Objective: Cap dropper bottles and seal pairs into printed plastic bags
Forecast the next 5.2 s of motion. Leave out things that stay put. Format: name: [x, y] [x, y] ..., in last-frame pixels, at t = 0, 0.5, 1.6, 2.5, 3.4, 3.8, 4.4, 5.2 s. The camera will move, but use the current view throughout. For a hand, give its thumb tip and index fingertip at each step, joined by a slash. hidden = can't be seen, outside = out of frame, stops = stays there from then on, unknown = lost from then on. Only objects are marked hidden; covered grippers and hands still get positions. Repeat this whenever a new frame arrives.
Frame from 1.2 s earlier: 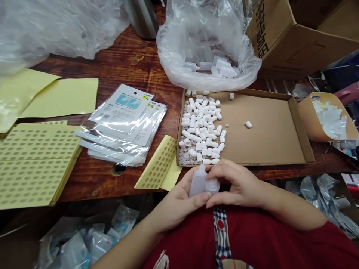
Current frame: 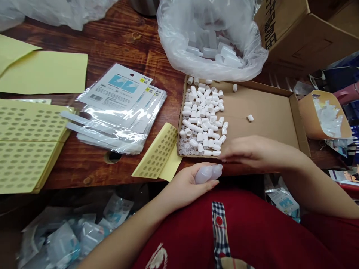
translucent dropper bottle: [215, 173] [219, 176] [217, 173] [224, 174] [224, 174] [226, 169] [222, 168] [223, 174]
translucent dropper bottle: [203, 176] [209, 178] [208, 175] [215, 176] [216, 175] [215, 172] [209, 169] [212, 173]
small dropper nozzle tip: [220, 159] [224, 170] [224, 167] hidden hidden [233, 165] [229, 160] hidden
white bottle cap: hidden hidden hidden hidden hidden hidden [231, 134] [230, 167]
left hand: [221, 182]/[219, 169] [221, 184]/[222, 176] [221, 182]/[221, 173] [227, 182]/[230, 168] [225, 181]/[229, 169] [227, 180]/[226, 171] [225, 180]/[222, 172] [227, 184]/[222, 178]
right hand: [228, 162]/[219, 163] [225, 173]/[219, 171] [204, 153]/[203, 154] [232, 171]/[225, 171] [231, 165]/[226, 171] [228, 146]/[224, 145] [231, 137]/[226, 133] [235, 170]/[226, 166]

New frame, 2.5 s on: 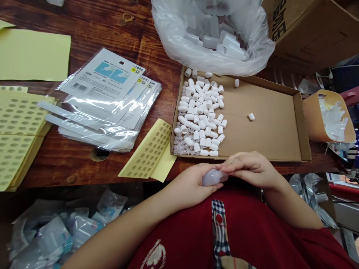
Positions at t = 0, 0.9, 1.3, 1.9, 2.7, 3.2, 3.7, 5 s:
translucent dropper bottle: [221, 177] [221, 176] [223, 172] [218, 170] [219, 177] [220, 179] [221, 182] [220, 175]
translucent dropper bottle: [211, 178] [212, 176] [211, 173] [205, 171] [208, 175] [209, 177] [210, 179] [210, 174]
white bottle cap: hidden hidden hidden [230, 135] [228, 171] [229, 172] [229, 176] [227, 167]
white bottle cap: [251, 117] [251, 117] [251, 117] [251, 117] [251, 117] [251, 117] [251, 117] [227, 163]
left hand: [224, 186]/[228, 170] [222, 184]/[226, 170] [224, 183]/[224, 173] [221, 184]/[219, 174] [223, 189]/[218, 180] [223, 193]/[218, 184] [224, 194]/[220, 183] [225, 187]/[218, 181]
right hand: [229, 175]/[222, 175] [229, 168]/[223, 174] [227, 148]/[222, 146] [230, 137]/[226, 133] [232, 174]/[224, 169] [232, 178]/[225, 172] [231, 179]/[226, 177] [233, 167]/[220, 164]

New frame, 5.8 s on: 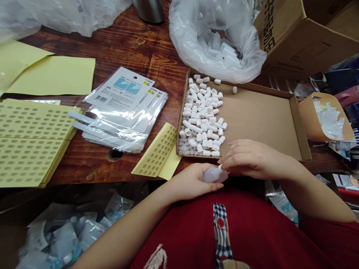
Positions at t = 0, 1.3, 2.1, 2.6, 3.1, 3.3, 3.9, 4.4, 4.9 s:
translucent dropper bottle: [222, 176] [220, 177] [221, 180] [245, 191] [238, 188] [256, 209] [257, 203] [259, 182] [267, 183]
translucent dropper bottle: [211, 175] [210, 175] [212, 176] [223, 190] [229, 190] [241, 217] [241, 208] [243, 180] [250, 181]
white bottle cap: hidden hidden hidden [254, 187] [268, 197] [278, 208] [263, 202] [259, 175] [267, 175]
white bottle cap: [222, 167] [220, 168] [220, 173] [233, 188] [251, 193] [265, 211] [251, 211] [240, 172] [248, 172]
printed plastic retail bag: [119, 96] [119, 96] [119, 96] [119, 96] [119, 96] [121, 91] outside [240, 128] [242, 135]
left hand: [225, 188]/[222, 181] [223, 187]/[219, 184] [224, 191]/[219, 185] [247, 210]/[249, 190] [144, 120]/[150, 123] [123, 96]/[88, 88] outside/[24, 1] [232, 142]/[234, 135] [235, 145]/[244, 138]
right hand: [230, 172]/[221, 173] [221, 176]/[216, 165] [223, 173]/[215, 171] [260, 218]/[244, 146] [230, 197]/[225, 184] [255, 234]/[238, 209] [241, 226]/[228, 203] [246, 195]/[237, 179] [257, 195]/[249, 181]

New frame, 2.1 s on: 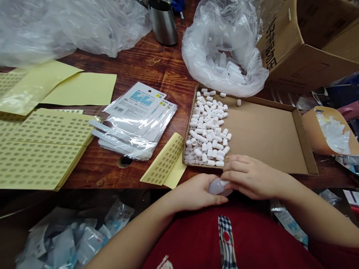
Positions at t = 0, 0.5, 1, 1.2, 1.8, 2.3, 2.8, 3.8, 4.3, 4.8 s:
translucent dropper bottle: [225, 191] [250, 204] [244, 201] [262, 223] [262, 218] [264, 195] [272, 196] [261, 185] [261, 179] hidden
translucent dropper bottle: [217, 187] [228, 202] [234, 202] [247, 232] [246, 222] [248, 192] [255, 193] [247, 189] [247, 188] hidden
white bottle cap: hidden [260, 200] [273, 212] [285, 223] [269, 216] [264, 187] [272, 188] hidden hidden hidden
white bottle cap: [225, 184] [239, 199] [256, 205] [271, 224] [255, 222] [241, 183] [248, 183] hidden hidden hidden
printed plastic retail bag: [135, 106] [135, 106] [135, 106] [137, 103] [77, 12] [245, 140] [246, 146] [240, 161] [239, 160] [241, 164]
white adhesive liner strip: hidden hidden hidden hidden hidden hidden hidden [256, 199] [252, 202] [261, 211]
left hand: [229, 203]/[223, 196] [253, 224]/[254, 203] [158, 130]/[161, 133] [139, 108]/[109, 100] [73, 44]/[80, 42] [238, 154]/[239, 147] [240, 156]/[248, 149] [253, 198]/[250, 174] [252, 200]/[248, 167] [258, 175]/[248, 152]
right hand: [228, 184]/[220, 181] [267, 234]/[249, 158] [235, 209]/[230, 196] [262, 251]/[244, 222] [246, 242]/[233, 216] [250, 208]/[242, 191] [262, 209]/[254, 193] [263, 206]/[250, 175] [249, 196]/[254, 156] [261, 187]/[271, 169]

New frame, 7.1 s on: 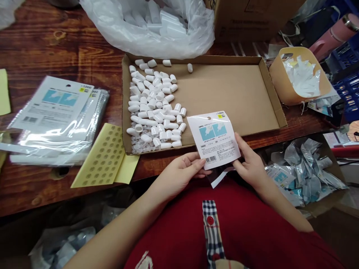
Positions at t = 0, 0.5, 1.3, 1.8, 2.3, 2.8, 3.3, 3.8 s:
printed plastic retail bag: [214, 140] [208, 137] [210, 134] [213, 136] [203, 133] [218, 125] [229, 132] [221, 136]
white adhesive liner strip: [222, 176] [215, 174] [205, 173] [231, 173] [255, 139] [275, 144] [286, 164] [300, 115]
left hand: [211, 160]/[213, 155] [207, 162]/[210, 152] [212, 161]/[215, 147] [208, 161]/[212, 150] [200, 159]/[203, 151] [225, 146]/[230, 152] [219, 151]/[227, 152] [223, 159]/[225, 156]
right hand: [232, 159]/[234, 132] [235, 158]/[234, 134] [208, 178]/[209, 176] [236, 173]/[240, 175] [284, 124]/[287, 125] [306, 144]/[308, 131] [320, 161]/[317, 149] [313, 102]/[314, 99]

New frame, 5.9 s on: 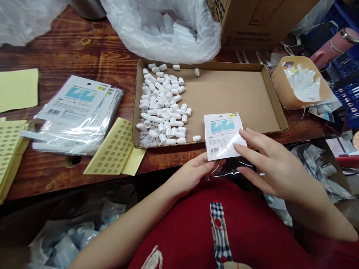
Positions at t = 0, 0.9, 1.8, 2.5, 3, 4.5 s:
printed plastic retail bag: [224, 137] [220, 141] [217, 143] [212, 139] stops
left hand: [220, 163]/[224, 155] [217, 161]/[220, 148] [210, 160]/[214, 149] [210, 158]/[214, 155] [209, 158]/[211, 149] [205, 162]/[218, 152]

